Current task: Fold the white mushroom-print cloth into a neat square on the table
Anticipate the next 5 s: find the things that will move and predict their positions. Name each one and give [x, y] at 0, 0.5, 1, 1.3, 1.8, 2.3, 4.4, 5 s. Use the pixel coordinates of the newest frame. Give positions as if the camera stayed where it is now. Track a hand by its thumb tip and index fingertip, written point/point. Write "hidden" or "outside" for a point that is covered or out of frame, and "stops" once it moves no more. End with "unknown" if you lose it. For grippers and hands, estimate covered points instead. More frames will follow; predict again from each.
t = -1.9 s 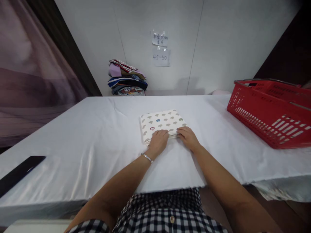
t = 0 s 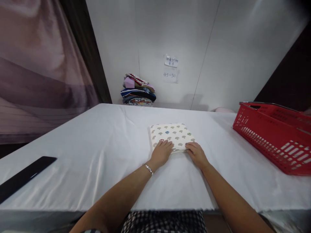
folded white mushroom-print cloth: [173, 138] [173, 136] [171, 137] [171, 138] [171, 139] [181, 142] [180, 139] [179, 139]
left hand: [173, 149]/[175, 146] [170, 151]/[175, 149] [167, 145]/[166, 139] [168, 146]/[167, 139] [167, 146]/[166, 140] [187, 170]/[186, 157] [185, 155]/[190, 151] [197, 144]/[196, 144]
right hand: [188, 149]/[184, 147] [172, 143]/[169, 138] [174, 137]/[173, 131] [181, 137]/[181, 132] [186, 136]/[186, 131] [194, 133]/[198, 129] [204, 131]/[202, 136] [203, 133]/[202, 135]

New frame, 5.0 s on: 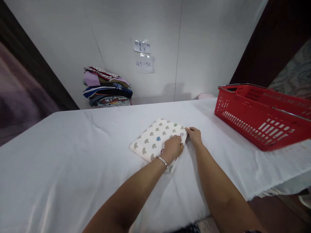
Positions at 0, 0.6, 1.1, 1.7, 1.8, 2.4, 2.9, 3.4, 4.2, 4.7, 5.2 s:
folded white mushroom-print cloth: [162, 141] [163, 141] [161, 143] [164, 144] [164, 144] [159, 155] [161, 155] [161, 154] [161, 154] [151, 144] [147, 143]
left hand: [181, 143]/[180, 143] [183, 146]/[182, 145] [169, 138]/[169, 135] [158, 126]/[153, 127] [159, 126]/[153, 127] [150, 139]/[144, 140] [160, 137]/[157, 130] [162, 141]/[159, 132] [150, 141]/[144, 136] [142, 131]/[138, 126] [157, 173]/[159, 159]
right hand: [186, 128]/[186, 131] [186, 129]/[187, 126] [176, 135]/[175, 131] [176, 135]/[176, 131] [176, 136]/[176, 131] [154, 155]/[155, 143] [161, 157]/[165, 144] [162, 147]/[168, 136] [172, 144]/[176, 135] [167, 146]/[172, 136] [170, 129]/[168, 128]

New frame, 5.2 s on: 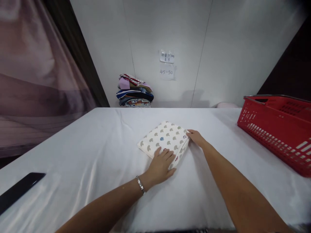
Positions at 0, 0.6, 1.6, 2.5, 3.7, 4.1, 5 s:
left hand: [175, 170]/[177, 158] [150, 159]/[153, 153] [153, 156]/[157, 157] [154, 155]/[156, 157] [154, 159]/[157, 154] [153, 158]/[156, 155] [152, 157]/[155, 156]
right hand: [188, 133]/[186, 132] [186, 150]/[183, 150] [179, 157]/[175, 158] [178, 157]/[174, 157] stops

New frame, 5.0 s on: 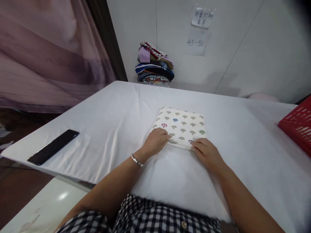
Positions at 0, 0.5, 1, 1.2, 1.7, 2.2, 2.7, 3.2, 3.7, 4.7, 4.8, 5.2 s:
left hand: [168, 139]/[171, 139] [165, 138]/[165, 138] [163, 140]/[165, 137] [161, 138]/[164, 136] [157, 137]/[160, 135] [162, 144]/[165, 135] [167, 141]/[168, 136] [170, 144]/[171, 145] [171, 141]/[171, 143] [172, 140]/[172, 142] stops
right hand: [195, 148]/[190, 145] [196, 148]/[191, 144] [196, 149]/[192, 145] [196, 148]/[192, 145] [196, 149]/[192, 145] [192, 149]/[189, 143] [190, 148]/[186, 141] [189, 149]/[185, 145] [187, 147]/[184, 140] [184, 147]/[183, 141] [183, 147]/[183, 140] [185, 145]/[184, 140]

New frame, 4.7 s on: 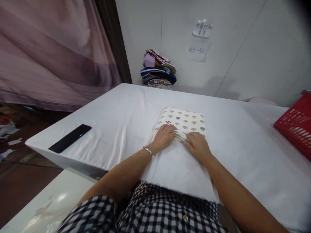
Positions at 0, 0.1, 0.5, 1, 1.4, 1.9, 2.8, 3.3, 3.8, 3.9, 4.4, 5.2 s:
left hand: [175, 135]/[174, 137] [175, 135]/[174, 137] [174, 136]/[175, 136] [173, 132]/[175, 130] [171, 134]/[174, 132] [161, 132]/[163, 130] [179, 138]/[183, 130] [179, 139]/[184, 132] [172, 129]/[173, 129] [168, 128]/[169, 124] [166, 129]/[168, 123] [179, 135]/[178, 126]
right hand: [186, 141]/[185, 136] [185, 141]/[185, 136] [187, 139]/[185, 135] [192, 137]/[187, 132] [191, 139]/[186, 136] [192, 140]/[187, 136] [191, 140]/[185, 136] [191, 137]/[189, 131] [189, 140]/[188, 132] [189, 140]/[188, 132] [173, 140]/[172, 128] [188, 147]/[188, 136]

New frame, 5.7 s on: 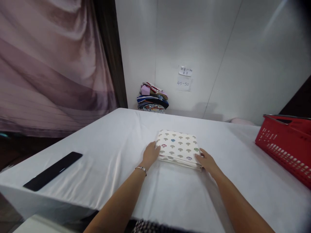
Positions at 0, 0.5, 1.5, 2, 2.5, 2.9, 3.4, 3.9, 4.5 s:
folded white mushroom-print cloth: [178, 148] [180, 152] [177, 152] [179, 152] [185, 145] stops
left hand: [160, 145]/[158, 142] [166, 147]/[163, 140] [171, 143]/[167, 137] [166, 144]/[159, 142] [173, 139]/[166, 136] [181, 158]/[182, 154] [180, 154]/[182, 156] stops
right hand: [196, 154]/[198, 149] [197, 152]/[196, 145] [182, 143]/[184, 138] [196, 154]/[201, 146] [204, 150]/[206, 146] [197, 157]/[194, 155] [198, 157]/[194, 157] stops

